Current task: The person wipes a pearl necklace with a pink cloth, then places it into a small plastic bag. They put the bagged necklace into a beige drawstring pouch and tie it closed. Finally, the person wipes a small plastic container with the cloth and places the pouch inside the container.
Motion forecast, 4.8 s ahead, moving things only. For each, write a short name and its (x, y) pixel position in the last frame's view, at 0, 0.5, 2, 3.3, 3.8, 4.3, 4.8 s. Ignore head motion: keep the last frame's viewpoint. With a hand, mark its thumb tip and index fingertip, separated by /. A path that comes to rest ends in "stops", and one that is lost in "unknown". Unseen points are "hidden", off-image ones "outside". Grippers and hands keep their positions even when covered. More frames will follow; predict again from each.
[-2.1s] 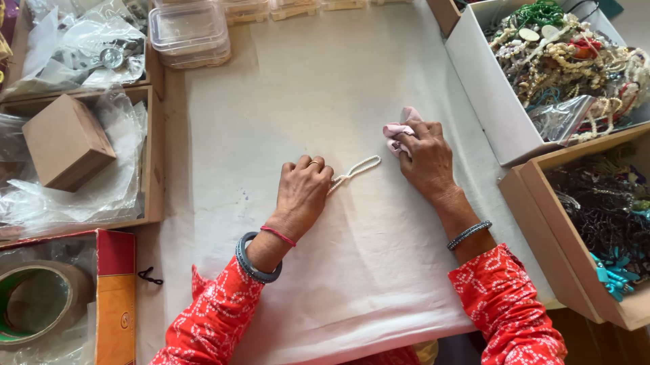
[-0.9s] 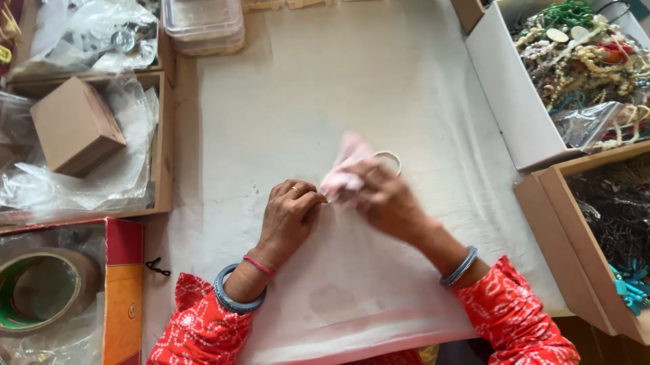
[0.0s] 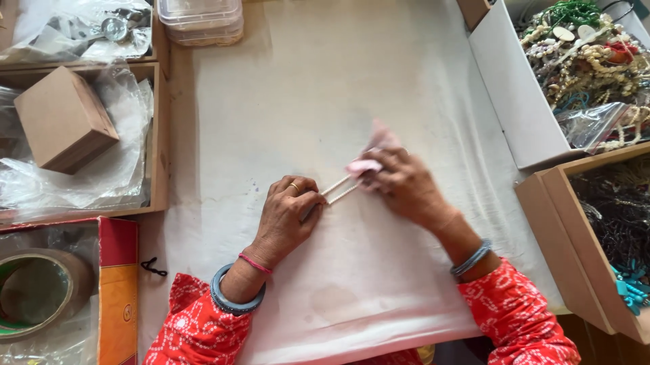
white pearl necklace: (343, 188) (388, 161) (353, 181) (350, 163) (348, 188) (349, 210) (359, 180)
pink cloth: (373, 155) (348, 175) (393, 144) (406, 133) (342, 136) (343, 165) (402, 112)
left hand: (321, 206)/(321, 202) (320, 204)/(321, 200) (321, 204)/(318, 200) (357, 237)/(355, 207) (344, 233)/(347, 225) (339, 233)/(347, 223) (341, 236)/(345, 230)
right hand: (363, 186)/(354, 170) (336, 213)/(331, 202) (392, 170)/(379, 161) (409, 150)/(402, 136) (346, 154)/(331, 145) (340, 191)/(333, 179) (397, 129)/(394, 115)

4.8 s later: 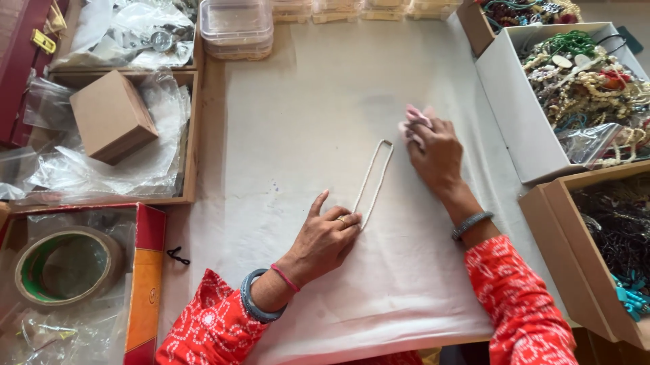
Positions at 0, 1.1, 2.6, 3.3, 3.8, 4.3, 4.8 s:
white pearl necklace: (374, 184) (422, 130) (376, 187) (382, 184) (403, 164) (377, 185) (374, 188)
pink cloth: (415, 124) (431, 141) (393, 145) (409, 141) (366, 170) (421, 141) (413, 151)
left hand: (354, 236)/(358, 230) (422, 105)/(433, 80) (364, 242)/(345, 237) (353, 218)/(351, 214) (349, 210)/(348, 201) (338, 204)/(338, 197) (341, 209)/(340, 207)
right hand: (410, 140)/(408, 127) (424, 155)/(421, 141) (389, 164)/(385, 153) (401, 158)/(401, 147) (368, 206)/(359, 198) (419, 159)/(419, 146) (408, 175)/(402, 162)

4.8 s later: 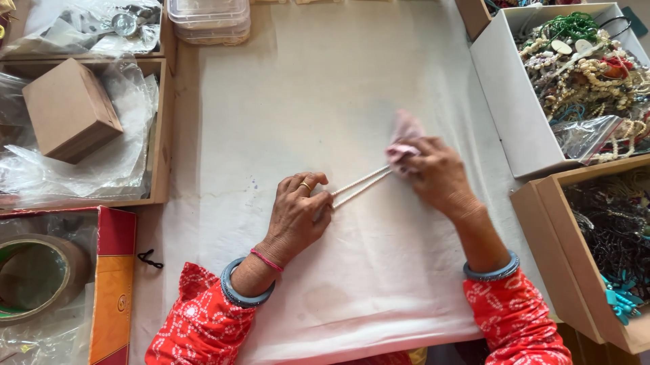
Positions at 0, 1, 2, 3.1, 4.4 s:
white pearl necklace: (363, 185) (356, 179) (349, 180) (381, 175) (383, 179)
pink cloth: (403, 145) (384, 150) (375, 152) (436, 134) (433, 134)
left hand: (328, 207)/(326, 205) (327, 203)/(328, 183) (325, 199)/(328, 187) (341, 193)/(332, 182) (342, 203)/(347, 199)
right hand: (398, 170)/(392, 156) (387, 175)/(383, 172) (379, 178)/(367, 168) (435, 154)/(424, 135) (434, 154)/(425, 137)

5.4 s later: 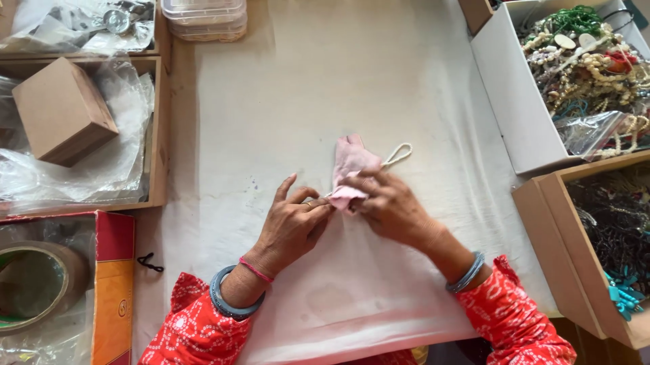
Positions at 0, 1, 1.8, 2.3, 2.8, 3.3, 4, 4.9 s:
white pearl necklace: (390, 159) (357, 186) (373, 171) (390, 157) (384, 163) (382, 168) (333, 200) (352, 185)
pink cloth: (351, 172) (384, 151) (419, 131) (416, 132) (351, 173) (339, 181) (351, 173) (389, 148)
left hand: (328, 214)/(331, 210) (339, 199)/(343, 185) (342, 175)/(338, 173) (374, 163)/(378, 152) (326, 219)/(328, 205) (323, 215)/(328, 205) (323, 215)/(324, 207) (319, 213)/(317, 210)
right hand: (350, 208)/(349, 207) (388, 182)/(379, 171) (415, 154)/(412, 138) (420, 154)/(413, 137) (360, 209)/(355, 204) (352, 202)/(345, 191) (370, 191)/(364, 185) (400, 176)/(393, 170)

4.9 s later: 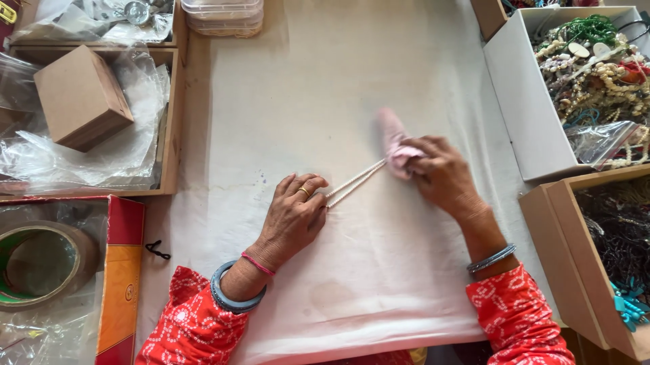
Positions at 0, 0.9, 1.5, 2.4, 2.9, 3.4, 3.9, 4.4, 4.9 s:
white pearl necklace: (357, 181) (346, 180) (350, 180) (354, 179) (325, 197) (346, 187) (368, 167) (364, 175) (354, 179)
pink cloth: (397, 146) (393, 139) (396, 141) (447, 128) (468, 139) stops
left hand: (324, 208)/(322, 204) (310, 203)/(311, 195) (312, 203)/(310, 205) (308, 191)/(308, 180) (309, 192)/(311, 176) (340, 193)/(347, 173) (339, 176)/(349, 171) (344, 178)/(358, 176) (342, 173)/(355, 156)
right hand: (406, 174)/(399, 167) (396, 165)/(392, 155) (405, 163)/(400, 153) (435, 147)/(437, 139) (329, 193)/(332, 192) (348, 189)/(347, 180) (396, 164)/(394, 154) (389, 171)/(391, 159) (366, 198)/(367, 192)

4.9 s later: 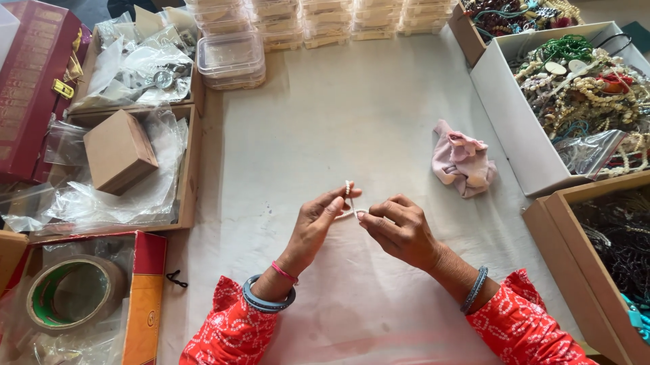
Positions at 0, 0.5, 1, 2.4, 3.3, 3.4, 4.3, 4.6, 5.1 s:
left hand: (339, 199)/(351, 183) (356, 217)/(363, 219) (342, 204)/(347, 209) (350, 209)/(349, 190) (340, 204)/(338, 182) (334, 199)/(331, 180) (369, 229)/(362, 193) (363, 220)/(360, 194) (357, 217)/(352, 190)
right hand: (362, 220)/(361, 215) (367, 209)/(365, 198) (384, 192)/(384, 189) (366, 220)/(359, 214) (369, 214)/(366, 207) (370, 212)/(368, 205) (369, 215)/(365, 196) stops

